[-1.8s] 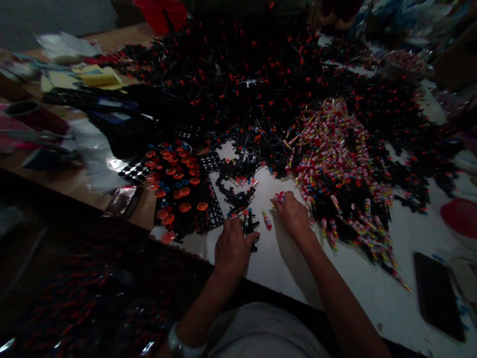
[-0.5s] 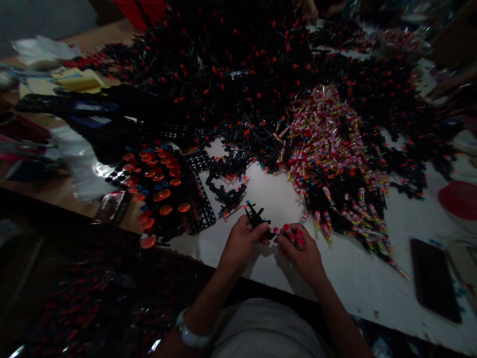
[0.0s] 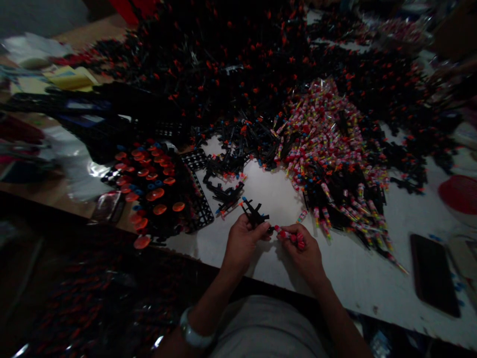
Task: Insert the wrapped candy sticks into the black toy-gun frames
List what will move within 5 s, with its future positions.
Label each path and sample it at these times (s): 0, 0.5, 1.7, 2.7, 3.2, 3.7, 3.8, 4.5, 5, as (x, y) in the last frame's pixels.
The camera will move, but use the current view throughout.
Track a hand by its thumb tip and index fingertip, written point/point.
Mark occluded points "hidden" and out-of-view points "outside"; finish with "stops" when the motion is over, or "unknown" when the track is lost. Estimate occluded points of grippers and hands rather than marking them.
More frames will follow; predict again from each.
handful of wrapped candy sticks: (294, 239) (288, 241) (295, 216) (274, 243) (352, 222) (294, 215) (294, 215) (285, 232) (290, 233)
black toy gun with blue tip: hidden hidden (262, 203) (247, 211) hidden hidden hidden hidden hidden
black toy gun with orange tip: hidden hidden (248, 210) (252, 214) (253, 216) (261, 220) (261, 218) (253, 209) (252, 209)
left hand: (271, 223)/(263, 220) (269, 221)/(261, 218) (249, 218)/(239, 204) (260, 217)/(261, 220) (249, 215)/(252, 200) (254, 224)/(260, 211) (256, 223)/(260, 213) (261, 214)/(261, 215) (259, 214)/(259, 212)
right hand: (282, 237)/(282, 233) (281, 240)/(277, 237) (277, 215)/(276, 211) (272, 240)/(265, 228) (331, 207)/(340, 195) (296, 220)/(294, 210) (293, 220)/(292, 207) (277, 233)/(276, 229) (277, 233)/(276, 231)

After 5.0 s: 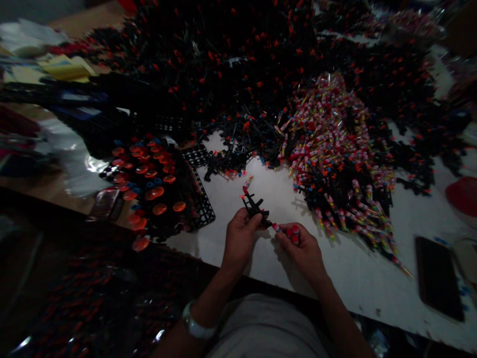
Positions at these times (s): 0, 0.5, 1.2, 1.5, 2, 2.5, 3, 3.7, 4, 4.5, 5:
handful of wrapped candy sticks: (293, 234) (288, 233) (344, 222) (264, 205) (276, 213) (284, 206) (291, 225) (294, 229) (295, 231) (293, 232) (291, 236)
black toy gun with blue tip: hidden hidden hidden hidden hidden (266, 192) (258, 213) (258, 218) stops
left hand: (262, 214)/(261, 211) (261, 212)/(259, 211) (248, 180)/(238, 165) (250, 211)/(249, 193) (252, 196)/(249, 187) (259, 203)/(264, 208) (273, 225)/(272, 227) (275, 225)/(272, 226) (276, 222)/(274, 224) (278, 225)/(275, 223) (280, 225)/(276, 226)
right hand: (280, 233)/(278, 231) (274, 233)/(275, 233) (330, 211)/(333, 198) (268, 206)/(256, 194) (275, 214)/(268, 208) (281, 208)/(281, 199) (282, 228)/(283, 221) (279, 231)/(282, 228) (284, 232)/(285, 228) (284, 230)/(284, 222) (286, 234)/(280, 224)

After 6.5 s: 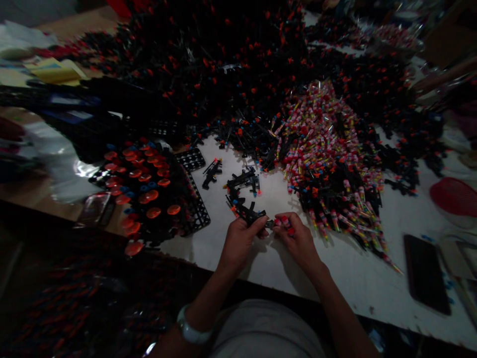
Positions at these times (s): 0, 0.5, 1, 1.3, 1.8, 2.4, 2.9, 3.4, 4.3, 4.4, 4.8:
handful of wrapped candy sticks: (283, 224) (284, 225) (282, 234) (279, 240) (299, 235) (278, 213) (285, 230) (283, 229) (286, 235) (285, 236) (287, 230)
black toy gun with orange tip: (250, 214) (252, 216) (252, 216) (254, 218) (287, 207) hidden hidden hidden hidden hidden hidden
black toy gun with orange tip: (233, 202) (233, 202) (233, 202) (233, 202) (233, 202) (253, 206) (261, 215) (254, 215) (257, 217) (258, 216) (271, 210)
left hand: (267, 217)/(267, 227) (268, 219)/(267, 230) (268, 218)/(267, 228) (270, 222)/(267, 231) (277, 220)/(279, 222) (253, 213)/(251, 209) (259, 220)/(262, 222) (266, 222)/(266, 223) (270, 225)/(269, 225) (272, 226)/(270, 227) (273, 218)/(273, 221)
right hand: (277, 227)/(277, 220) (277, 228)/(278, 225) (276, 233)/(275, 227) (273, 240)/(274, 228) (291, 233)/(287, 222) (267, 212)/(266, 209) (274, 227)/(272, 218) (279, 232)/(274, 225) (276, 233)/(275, 231) (276, 233)/(276, 235) (287, 229)/(287, 228)

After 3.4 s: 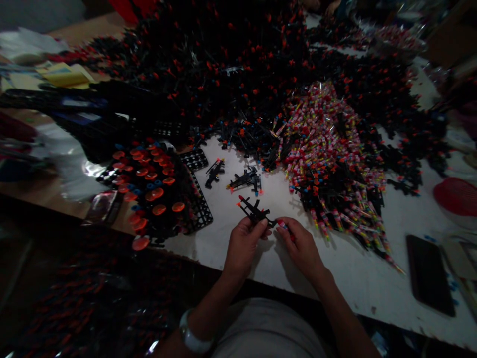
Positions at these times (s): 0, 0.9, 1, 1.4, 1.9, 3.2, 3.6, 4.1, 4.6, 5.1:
handful of wrapped candy sticks: (284, 228) (287, 233) (286, 235) (288, 228) (311, 218) (275, 222) (275, 223) (275, 224) hidden hidden
black toy gun with orange tip: (255, 213) (258, 215) (259, 214) (272, 208) hidden hidden hidden hidden hidden hidden
black toy gun with yellow tip: (243, 180) (243, 180) (243, 180) (243, 180) (241, 177) (253, 208) (252, 208) (255, 209) (254, 211) (275, 204)
left hand: (267, 220)/(267, 221) (271, 223)/(270, 224) (272, 224)/(271, 225) (274, 216)/(274, 219) (256, 182)/(256, 175) (267, 215)/(267, 218) (267, 215)/(266, 217) (268, 215)/(267, 217) (265, 220)/(262, 221) (280, 215)/(276, 215)
right hand: (280, 230)/(275, 223) (277, 231)/(276, 229) (277, 231)/(277, 234) (287, 227)/(288, 226) (304, 217)/(305, 209) (276, 228)/(270, 217) (276, 228)/(270, 215) (277, 228)/(272, 214) (272, 238)/(270, 215) (298, 224)/(300, 205)

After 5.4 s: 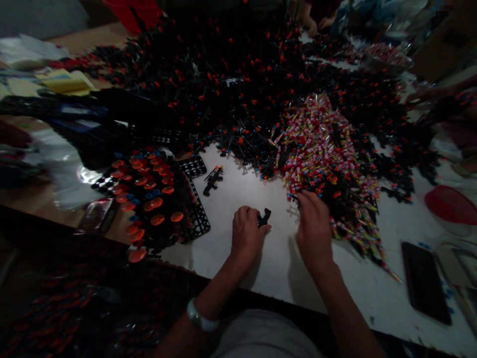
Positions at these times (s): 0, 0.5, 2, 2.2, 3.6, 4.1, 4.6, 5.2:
black toy gun with blue tip: (263, 218) (252, 218) (253, 224) (253, 224) hidden (276, 241) (289, 237) (274, 220)
black perforated rack of toy guns: (156, 202) (156, 202) (156, 202) (156, 202) hidden (165, 214) (242, 217) (252, 211)
left hand: (265, 225)/(259, 214) (257, 223)/(258, 215) (270, 227)/(267, 239) (270, 227)/(266, 238) unknown
right hand: (307, 210)/(303, 191) (275, 217)/(268, 211) (279, 237)/(272, 227) (279, 239)/(271, 231) unknown

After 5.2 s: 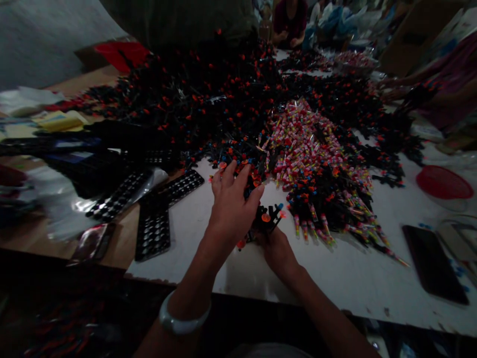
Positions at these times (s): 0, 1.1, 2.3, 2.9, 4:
black perforated rack of toy guns: (244, 214) (248, 219) (246, 228) stops
left hand: (260, 187)/(249, 169) (276, 189)/(263, 166) (275, 195)/(276, 174) (278, 197)/(275, 175) (276, 197)/(272, 175)
right hand: (259, 231)/(254, 222) (360, 224)/(353, 218) (299, 230)/(298, 228) (260, 228)/(258, 221) (262, 230)/(261, 225)

